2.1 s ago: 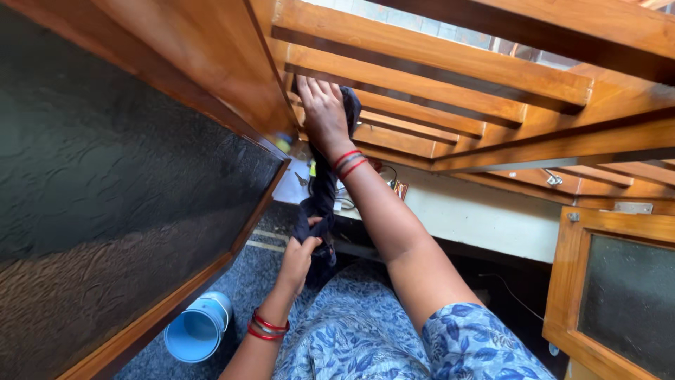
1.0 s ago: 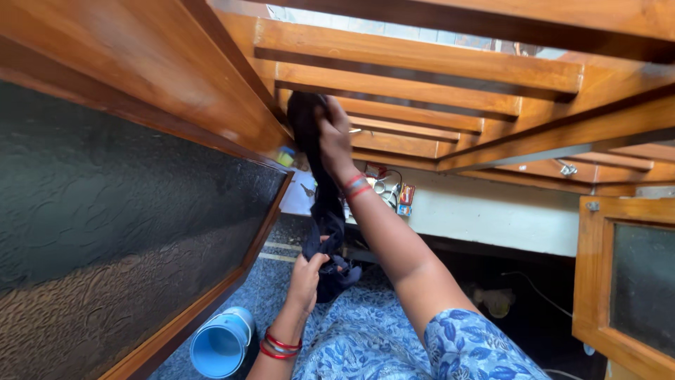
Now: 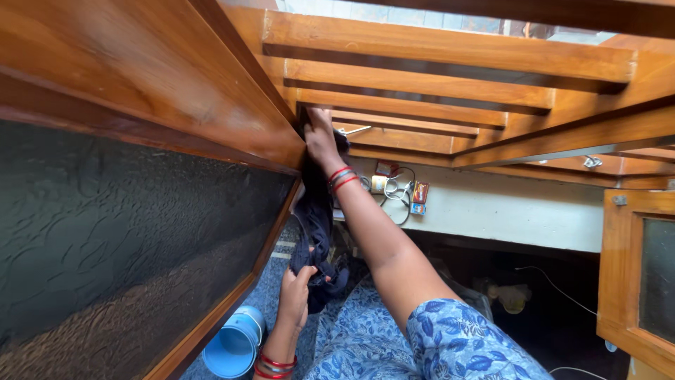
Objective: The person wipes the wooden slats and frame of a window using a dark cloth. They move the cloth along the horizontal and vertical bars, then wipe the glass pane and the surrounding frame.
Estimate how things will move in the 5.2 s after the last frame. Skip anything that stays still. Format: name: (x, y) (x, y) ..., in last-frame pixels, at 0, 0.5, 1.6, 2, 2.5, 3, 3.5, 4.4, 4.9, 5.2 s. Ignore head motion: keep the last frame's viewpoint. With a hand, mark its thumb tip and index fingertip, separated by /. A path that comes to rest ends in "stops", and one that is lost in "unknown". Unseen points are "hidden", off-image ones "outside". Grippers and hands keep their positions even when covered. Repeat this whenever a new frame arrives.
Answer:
dark navy cloth: (315, 211) (374, 223) (497, 193) (495, 201) (599, 126) (483, 210) (481, 213) (422, 223) (405, 223) (399, 220)
left hand: (311, 268)/(315, 252) (354, 267)/(355, 249) (483, 151)/(479, 131) (495, 174)/(498, 162) (667, 142)/outside (470, 182)/(464, 166) (469, 180)/(463, 170) (422, 276)/(417, 264) (398, 277)/(397, 265) (396, 280)/(391, 262)
right hand: (307, 123)/(304, 102) (402, 143)/(399, 125) (507, 230)/(519, 203) (507, 246)/(513, 225) (575, 249)/(588, 237) (509, 256)/(506, 236) (502, 253)/(500, 233) (423, 154)/(441, 125) (419, 169)/(424, 144) (407, 156)/(415, 136)

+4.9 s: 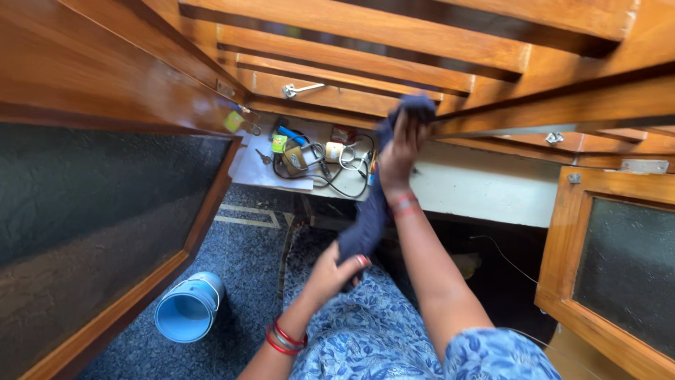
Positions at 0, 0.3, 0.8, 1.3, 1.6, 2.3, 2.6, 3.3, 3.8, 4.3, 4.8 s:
dark navy cloth: (374, 201) (368, 197) (332, 176) (340, 185) (328, 185) (297, 170) (291, 179) (288, 176) (291, 172) (300, 169) (308, 182)
metal window hook latch: (303, 90) (303, 90) (303, 90) (293, 96) (278, 81) stops
left hand: (363, 261)/(362, 247) (361, 264)/(357, 243) (334, 257)/(325, 235) (330, 259)/(325, 241) (326, 258)/(318, 237) (304, 249)/(295, 232) (301, 247)/(292, 229) (295, 244)/(285, 228) (295, 246)/(285, 229) (307, 252)/(299, 234) (300, 270)/(307, 263)
right hand: (394, 139)/(402, 110) (381, 123)/(392, 100) (333, 89)/(336, 82) (359, 113)/(359, 88) (330, 88)/(337, 75) (286, 63)/(291, 66) (269, 85)/(253, 80) (277, 59)/(276, 57) (280, 52)/(280, 47) (322, 63)/(320, 60) (317, 95)/(303, 86)

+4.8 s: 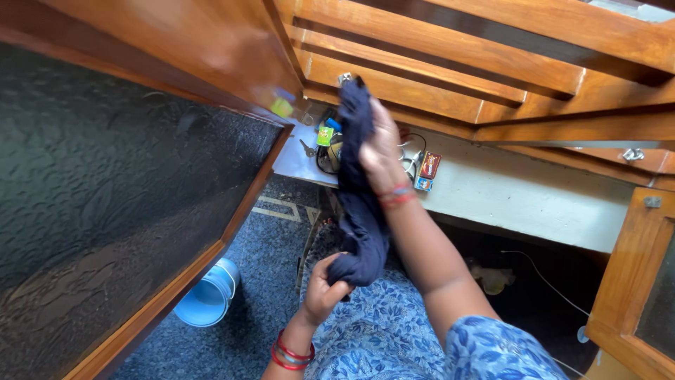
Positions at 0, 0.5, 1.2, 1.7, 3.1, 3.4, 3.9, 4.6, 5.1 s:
dark navy cloth: (359, 190) (328, 179) (330, 188) (340, 184) (356, 183) (360, 184) (363, 189) (361, 178) (370, 190)
left hand: (346, 281)/(354, 275) (328, 270)/(333, 271) (330, 266)/(333, 265) (337, 270)/(342, 264) (346, 266)/(347, 250) (348, 268)/(350, 251) (353, 271)/(355, 252) (350, 271)/(352, 254) (356, 269)/(357, 249)
right hand: (372, 100)/(359, 90) (312, 87)/(313, 66) (318, 60)/(314, 50) (340, 107)/(341, 84) (370, 85)/(361, 72) (365, 92)/(357, 68) (366, 101)/(359, 75) (390, 94)/(401, 73) (405, 110)/(410, 85)

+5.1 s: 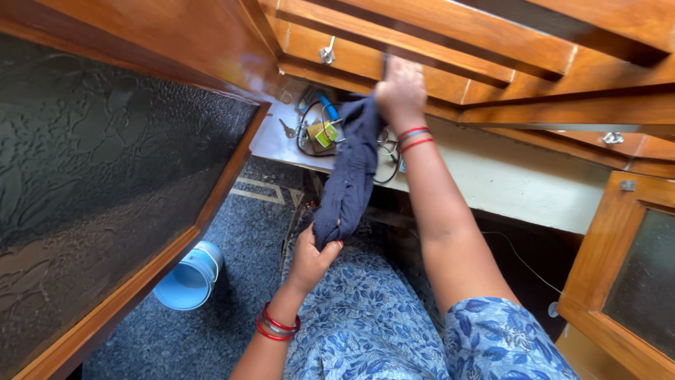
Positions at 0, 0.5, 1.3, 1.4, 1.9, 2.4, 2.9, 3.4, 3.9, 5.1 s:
dark navy cloth: (353, 164) (375, 171) (374, 178) (382, 180) (419, 291) (306, 267) (379, 237) (407, 225) (386, 208) (309, 193)
left hand: (338, 242)/(340, 222) (361, 232)/(360, 210) (365, 230)/(365, 211) (370, 233)/(371, 212) (339, 376)/(376, 355) (224, 300)/(269, 266) (318, 220)/(327, 198) (381, 221)/(403, 227) (374, 211)/(394, 218) (291, 196)/(315, 201)
right hand: (390, 82)/(396, 55) (421, 120)/(444, 97) (391, 126)/(394, 89) (414, 138)/(423, 110) (457, 254)/(453, 217) (390, 252)/(386, 235) (444, 306)/(416, 270) (431, 147)/(449, 139) (418, 119)/(440, 108) (294, 77)/(280, 69)

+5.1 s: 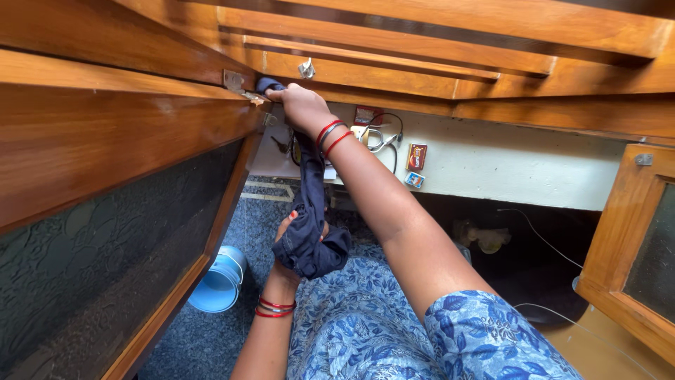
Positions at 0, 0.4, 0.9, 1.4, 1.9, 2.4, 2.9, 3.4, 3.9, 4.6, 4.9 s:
dark navy cloth: (310, 206) (315, 206) (370, 218) (438, 360) outside outside outside hidden hidden hidden hidden
left hand: (292, 212)/(316, 214) (299, 209)/(321, 210) (359, 227)/(377, 232) outside/(427, 370) outside unknown
right hand: (282, 96)/(267, 90) (292, 101)/(276, 89) (398, 133)/(388, 122) (488, 355)/(490, 343) outside outside unknown

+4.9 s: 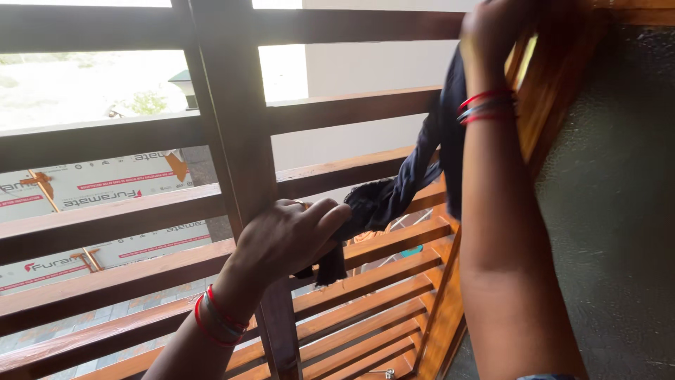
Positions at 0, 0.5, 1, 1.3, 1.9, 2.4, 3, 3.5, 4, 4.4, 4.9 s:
dark navy cloth: (417, 169) (375, 175) (359, 175) (366, 158) (433, 167) (445, 183) (370, 219) (354, 225) (425, 231) (439, 261) (430, 269)
left hand: (343, 230)/(340, 210) (359, 246)/(351, 222) (369, 253)/(361, 229) (365, 252)/(348, 229) (365, 227)/(357, 212) (375, 248)/(358, 231) (372, 256)/(365, 230) (365, 245)/(360, 221) (345, 247)/(333, 254) (340, 246)/(341, 254) (344, 253)/(337, 260)

